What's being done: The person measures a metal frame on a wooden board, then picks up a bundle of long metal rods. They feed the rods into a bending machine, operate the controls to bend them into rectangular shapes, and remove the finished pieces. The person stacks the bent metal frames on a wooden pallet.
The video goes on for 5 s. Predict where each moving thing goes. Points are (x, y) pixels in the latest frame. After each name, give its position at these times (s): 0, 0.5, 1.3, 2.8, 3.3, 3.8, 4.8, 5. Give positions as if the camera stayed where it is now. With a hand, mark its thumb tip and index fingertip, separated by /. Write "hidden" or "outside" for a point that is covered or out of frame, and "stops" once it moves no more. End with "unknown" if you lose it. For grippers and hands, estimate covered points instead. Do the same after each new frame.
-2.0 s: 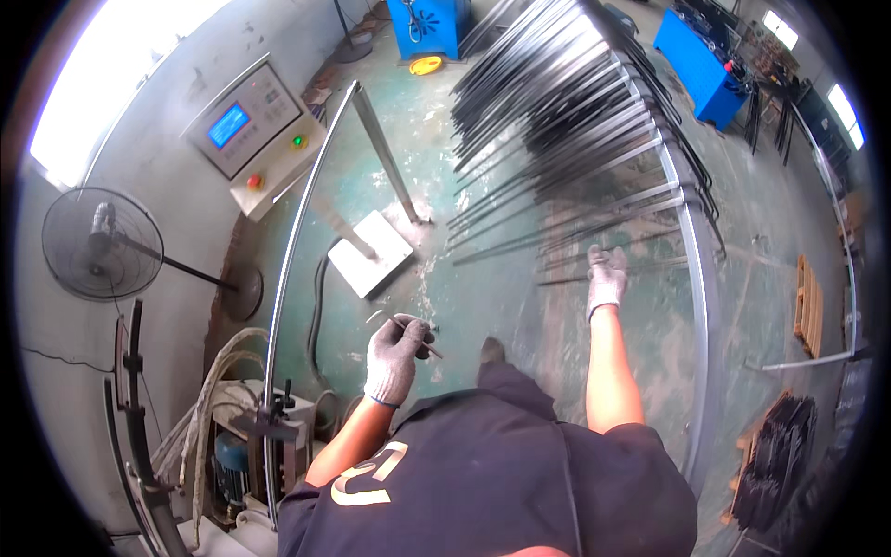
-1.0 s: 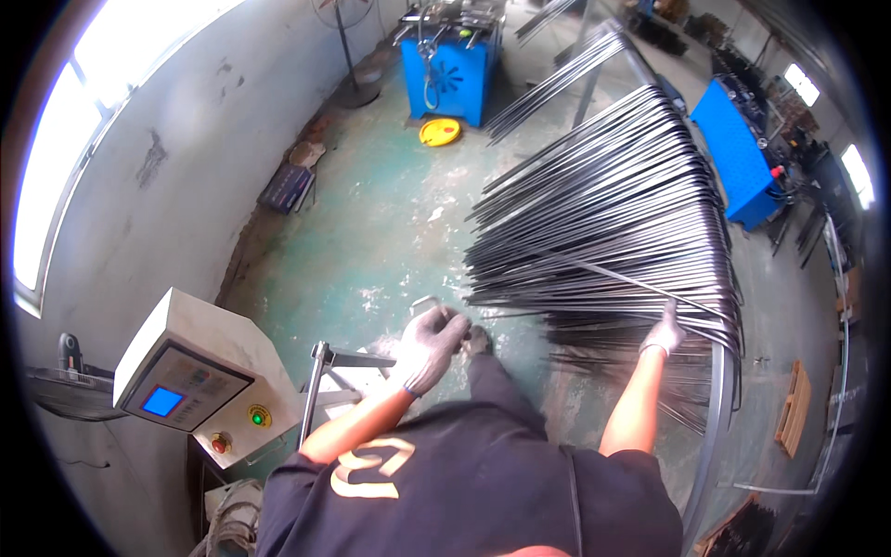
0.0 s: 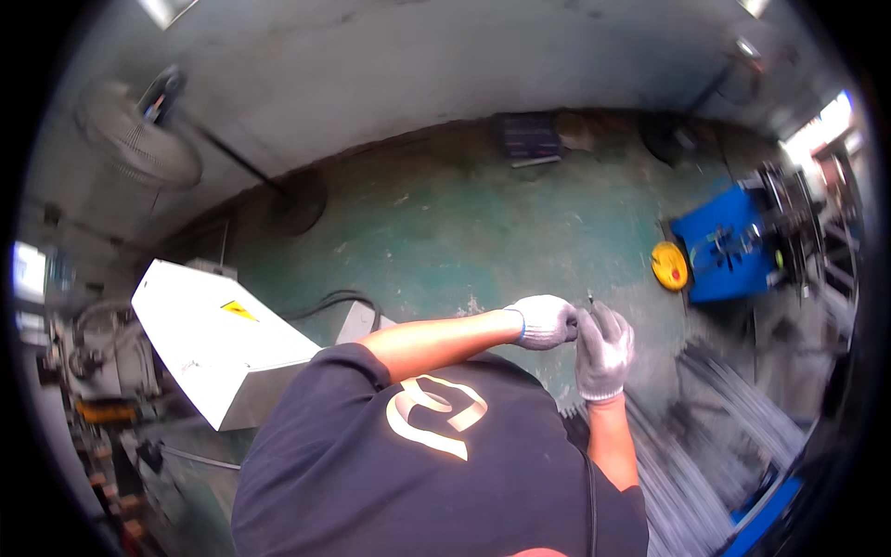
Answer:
small metal hex key: (590, 308) (492, 171) (313, 155) (225, 228) (181, 248) (96, 326) (98, 343) (98, 343)
left hand: (577, 331)/(568, 328) (472, 171)/(474, 181) (268, 198)/(272, 199) (117, 376)/(117, 371) (107, 387)/(108, 363) (99, 370)/(102, 352) stops
right hand: (588, 331)/(585, 313) (511, 174)/(508, 167) (321, 157)/(329, 162) (225, 230)/(226, 230) (176, 250)/(181, 250) (98, 321)/(92, 324) (100, 332)/(95, 340) (99, 333)/(96, 341)

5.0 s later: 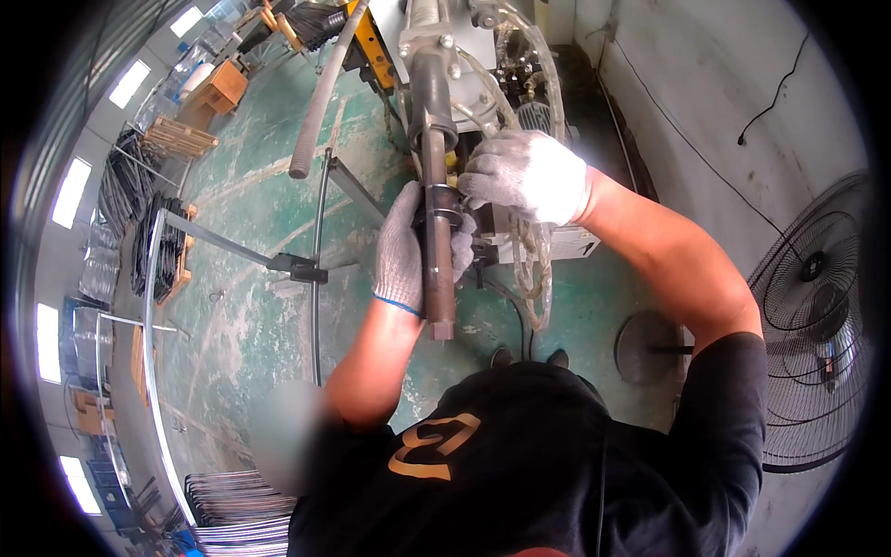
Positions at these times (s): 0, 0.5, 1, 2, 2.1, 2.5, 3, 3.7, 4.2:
small metal hex key: (469, 192) (470, 191) (471, 194) (473, 196) (470, 195) (467, 198) (476, 192) (474, 187) (511, 157)
right hand: (495, 196)/(474, 185) (475, 194)/(486, 178) (479, 200)/(499, 217) (491, 204)/(476, 186) (492, 202)/(473, 184) (498, 198)/(469, 178) (482, 197)/(490, 173) (485, 191)/(504, 205) (509, 162)/(509, 152)

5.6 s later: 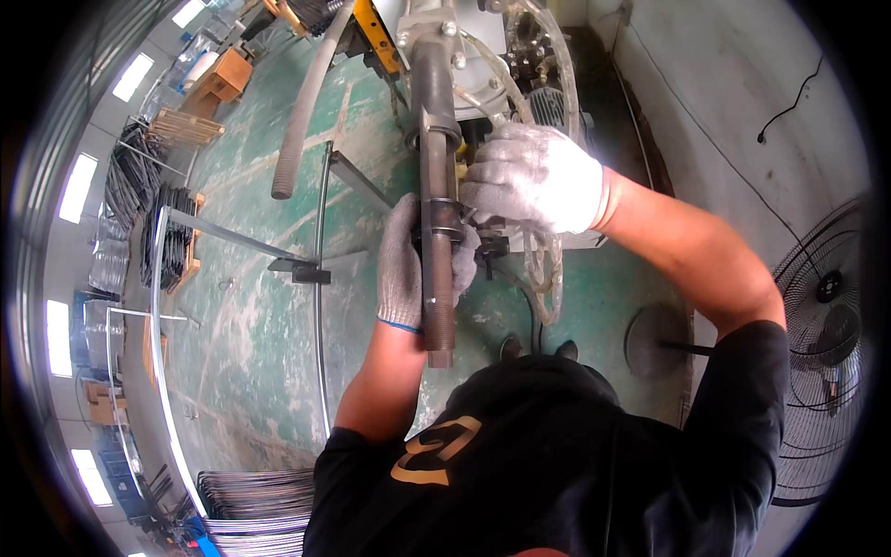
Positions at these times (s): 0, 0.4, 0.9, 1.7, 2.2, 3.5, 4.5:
small metal hex key: (472, 210) (478, 196) (471, 199) (528, 145) (623, 374) (665, 494) outside
left hand: (405, 196)/(454, 214) (406, 193)/(455, 217) (401, 186)/(456, 216) (392, 201)/(444, 207) (420, 235)/(443, 237) (607, 377)/(603, 374) outside
right hand: (498, 214)/(478, 190) (481, 191)/(492, 172) (479, 193)/(501, 185) (535, 169)/(529, 164) (620, 380)/(619, 383) (669, 489)/(662, 489) outside

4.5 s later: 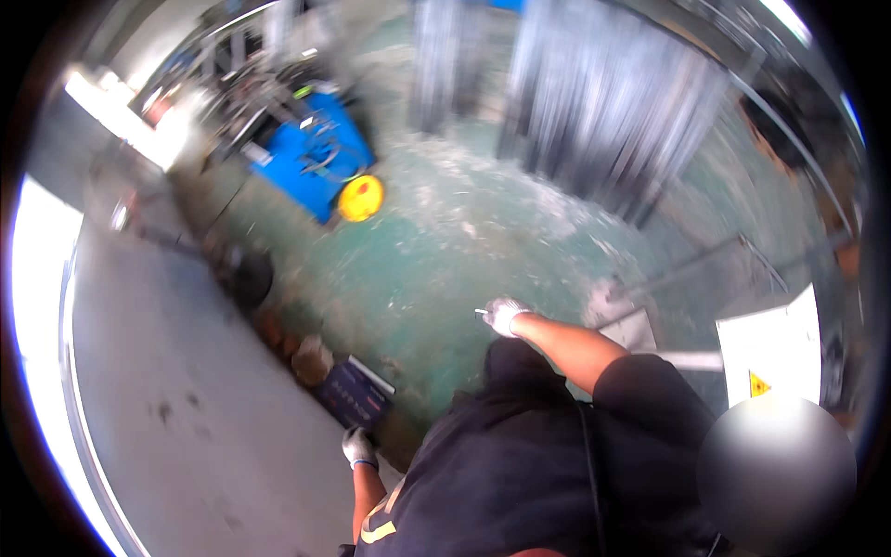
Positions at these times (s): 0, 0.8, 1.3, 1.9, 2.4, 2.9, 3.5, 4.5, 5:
small metal hex key: (482, 312) hidden hidden hidden (751, 291) (792, 310) (832, 330) hidden hidden
left hand: (366, 429)/(367, 425) (466, 190)/(469, 191) (602, 150)/(601, 152) (693, 198)/(691, 202) (733, 247)/(729, 251) (764, 270)/(759, 272) (812, 302)/(809, 303) (820, 325)/(818, 327) (816, 322)/(813, 323)
right hand: (487, 316)/(493, 317) (639, 202)/(640, 208) (772, 263)/(772, 272) (762, 284)/(756, 291) (749, 286)/(748, 288) (790, 307)/(794, 311) (832, 328)/(831, 331) unknown

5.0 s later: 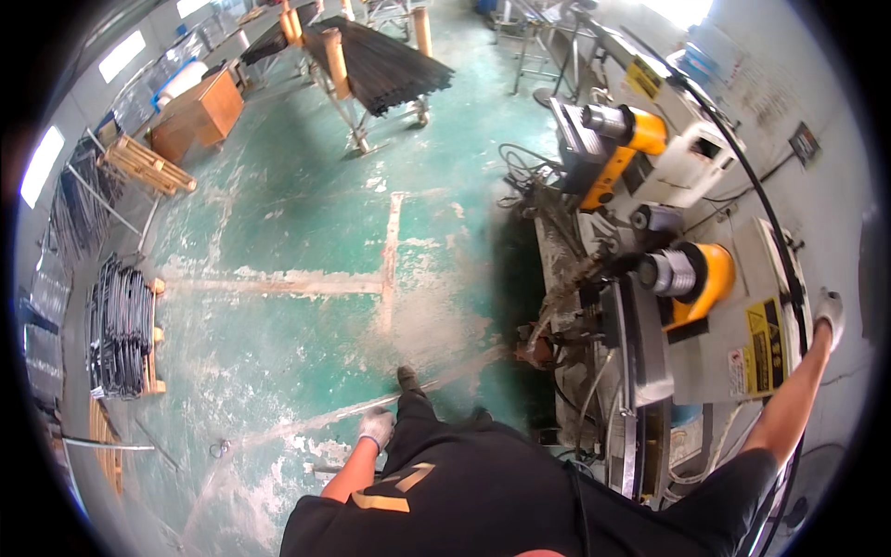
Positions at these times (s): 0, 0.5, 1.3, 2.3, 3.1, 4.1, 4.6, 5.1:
bundle of long straight metal rods: hidden hidden hidden (351, 59) (357, 56) (362, 46) stops
left hand: (391, 415)/(394, 416) (357, 297)/(359, 296) (325, 196)/(327, 200) (307, 126)/(308, 130) (350, 84)/(352, 87) (366, 63)/(370, 63) (371, 62)/(372, 61) (370, 55)/(368, 56)
right hand: (826, 292)/(831, 296) (608, 194)/(609, 194) (388, 113)/(397, 110) (376, 99)/(392, 93) (385, 88)/(387, 93) (396, 82)/(398, 88) (378, 78)/(386, 72) (404, 92)/(404, 89)

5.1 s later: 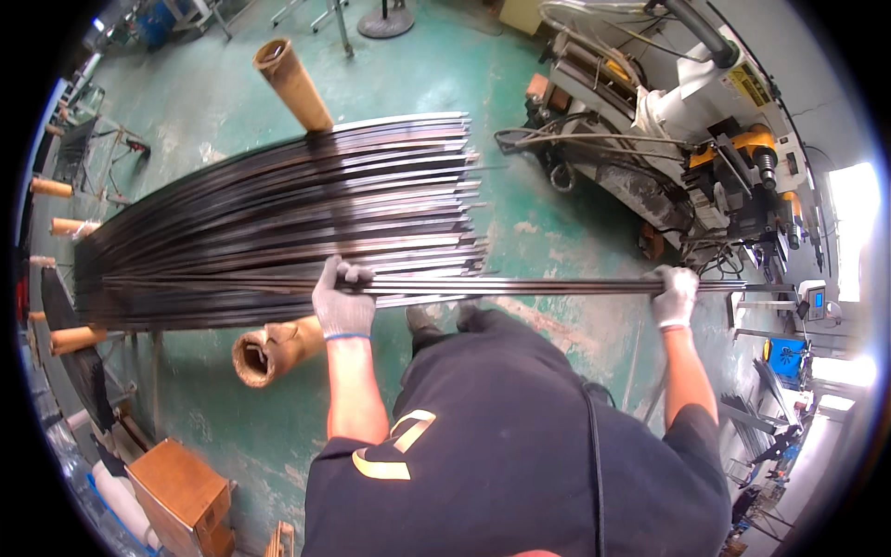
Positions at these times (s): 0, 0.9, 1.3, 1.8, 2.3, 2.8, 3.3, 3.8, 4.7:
bundle of long straight metal rods: (452, 285) (678, 215) (725, 174) (740, 160) (738, 164) (747, 179) (737, 181) (731, 181) (727, 161)
left hand: (327, 257)/(329, 264) (608, 106)/(607, 103) (612, 66)/(617, 74) (636, 64)/(641, 69) (636, 72)/(640, 77) (669, 97)/(671, 106) (621, 65)/(623, 71) (617, 57)/(622, 65) (655, 84)/(660, 90)
right hand: (658, 275)/(663, 275) (709, 252)/(710, 250) (742, 214)/(740, 213) (748, 197)/(748, 198) (759, 204)/(755, 203) (752, 194)/(748, 194) (758, 208)/(753, 209) (753, 198)/(749, 197) (753, 200)/(750, 201)

